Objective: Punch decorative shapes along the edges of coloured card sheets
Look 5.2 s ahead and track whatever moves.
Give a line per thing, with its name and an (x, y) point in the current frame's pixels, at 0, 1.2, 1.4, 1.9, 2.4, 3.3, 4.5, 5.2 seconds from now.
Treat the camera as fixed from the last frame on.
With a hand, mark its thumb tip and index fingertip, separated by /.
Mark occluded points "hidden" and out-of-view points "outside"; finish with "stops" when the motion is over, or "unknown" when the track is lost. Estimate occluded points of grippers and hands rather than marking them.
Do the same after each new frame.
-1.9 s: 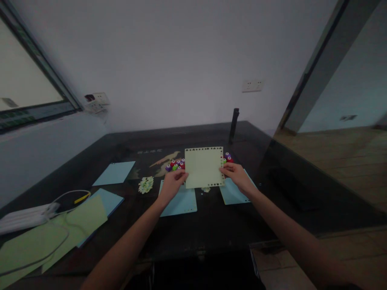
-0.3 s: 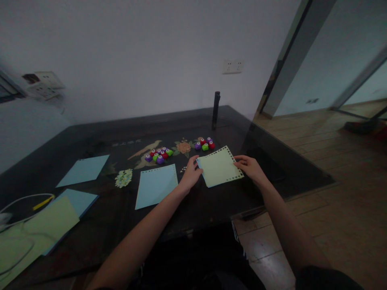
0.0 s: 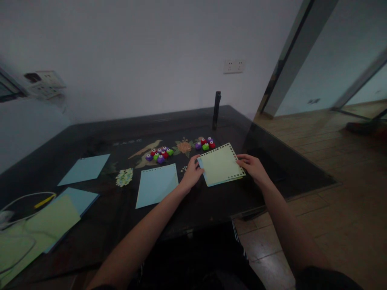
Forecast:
left hand: (204, 171)/(201, 156) (185, 165)/(190, 157) (158, 169)/(164, 165) (163, 179)/(161, 165) stops
right hand: (236, 161)/(235, 158) (233, 159)/(234, 159) (222, 160)/(222, 159) (171, 175)/(170, 164) (171, 176)/(170, 163) (172, 174)/(170, 164) (172, 166)/(173, 166) (169, 164)/(168, 165)

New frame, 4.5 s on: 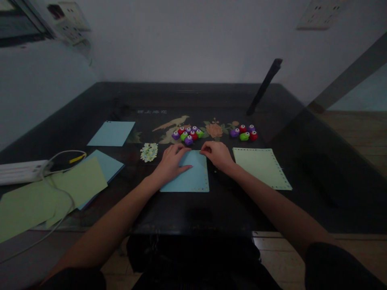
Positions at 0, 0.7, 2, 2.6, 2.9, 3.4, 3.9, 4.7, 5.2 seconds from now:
light blue card sheet with punched edges: (186, 171) (186, 171) (186, 170) (187, 166) (195, 151) (198, 141) (208, 147) (247, 122) (246, 125)
small purple craft punch: (175, 135) (175, 135) (175, 135) (175, 135) (175, 135) (175, 135) (175, 135) (175, 135) (189, 140)
left hand: (190, 166)/(191, 150) (191, 166)/(191, 147) (191, 166)/(191, 151) (184, 152)/(176, 131) (182, 148)/(182, 144) (185, 150)/(180, 160) (194, 159)/(191, 167) (176, 138)/(179, 133) unknown
right hand: (202, 152)/(202, 152) (201, 149)/(197, 150) (198, 154)/(198, 150) (201, 153)/(203, 154) (212, 141)/(211, 140) (211, 150)/(210, 153) (218, 164)/(217, 165) (242, 148)/(240, 147) (240, 149)/(238, 149)

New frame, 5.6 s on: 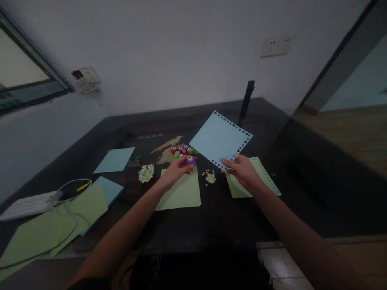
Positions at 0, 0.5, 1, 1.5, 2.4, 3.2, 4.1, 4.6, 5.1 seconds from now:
light blue card sheet with punched edges: (220, 141) (217, 142) (215, 142) (214, 144) (213, 145) (211, 147) (214, 153) (218, 150) (221, 147)
small purple craft punch: (191, 161) (199, 170) stops
left hand: (195, 165)/(195, 160) (200, 170)/(200, 166) (200, 171)/(201, 165) (201, 172)/(200, 167) (202, 173)/(201, 171) (202, 172)/(201, 173) (199, 170)/(201, 171) (195, 165)/(202, 170) (195, 164)/(205, 171)
right hand: (220, 160)/(222, 159) (216, 164)/(218, 164) (213, 166)/(215, 167) (212, 168)/(214, 172) (212, 168)/(214, 168) (211, 169)/(212, 164) (211, 171)/(211, 165) (213, 168)/(213, 162) (214, 165)/(216, 153)

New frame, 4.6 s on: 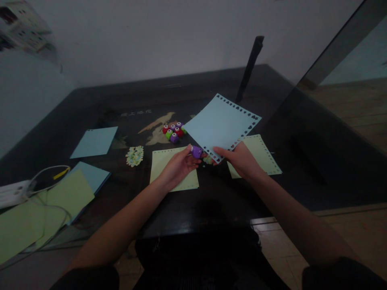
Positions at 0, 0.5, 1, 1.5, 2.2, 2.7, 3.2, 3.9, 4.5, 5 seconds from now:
light blue card sheet with punched edges: (220, 127) (223, 123) (231, 118) (228, 115) (217, 121) (224, 121) (224, 122) (228, 122) (232, 122) (212, 132)
small purple craft punch: (196, 152) (196, 153) (208, 162) (210, 165) (209, 163) (207, 162) (208, 162) (207, 161) (204, 157) (199, 156)
left hand: (192, 146)/(200, 152) (192, 145)/(203, 152) (206, 158)/(209, 160) (209, 162)/(210, 162) (209, 161)/(210, 161) (207, 160)/(209, 159) (207, 160)/(208, 160) (207, 160)/(207, 158) (203, 156)/(204, 154) (195, 151)/(206, 150)
right hand: (213, 149)/(212, 142) (215, 146)/(215, 132) (216, 142)/(220, 148) (212, 147)/(216, 154) (209, 151)/(210, 150) (208, 153)/(216, 157) (210, 154)/(219, 160) (210, 151)/(220, 157) (214, 147)/(223, 154) (213, 152)/(217, 142)

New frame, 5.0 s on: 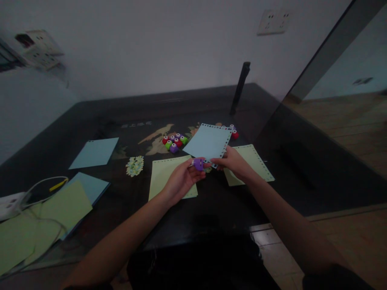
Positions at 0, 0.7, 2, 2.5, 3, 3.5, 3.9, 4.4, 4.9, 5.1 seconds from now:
small purple craft punch: (198, 164) (198, 165) (198, 169) (198, 169) (196, 167) (200, 175) (196, 167) stops
left hand: (193, 160)/(204, 159) (198, 161)/(206, 159) (200, 162)/(201, 170) (200, 162)/(200, 171) (204, 170)/(200, 169) (204, 177)/(202, 170) (199, 162)/(199, 170) (199, 162)/(198, 170) (199, 161)/(193, 167) (198, 160)/(193, 167)
right hand: (211, 161)/(214, 152) (222, 146)/(225, 135) (207, 171)/(202, 169) (207, 171)/(202, 170) (210, 162)/(206, 163) (211, 158)/(209, 161) (210, 160)/(207, 162) (205, 172)/(198, 172) (206, 170)/(197, 170) (208, 165)/(200, 163)

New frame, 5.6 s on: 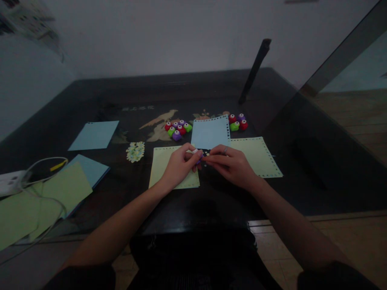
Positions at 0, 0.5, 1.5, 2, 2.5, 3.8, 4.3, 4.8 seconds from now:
small purple craft punch: (198, 157) (198, 156) (200, 158) (201, 160) (202, 160) (199, 154) (198, 146) (199, 145)
left hand: (204, 152)/(197, 156) (202, 151)/(194, 155) (205, 156)/(198, 158) (206, 154)/(199, 160) (206, 154)/(200, 161) (204, 154)/(204, 153) (202, 146)/(204, 145) (204, 146)/(204, 144)
right hand: (210, 163)/(201, 161) (214, 154)/(208, 153) (209, 159)/(206, 160) (211, 160)/(207, 163) (212, 162)/(207, 163) (216, 155)/(217, 157) (239, 128)/(239, 126) (228, 130)/(228, 128)

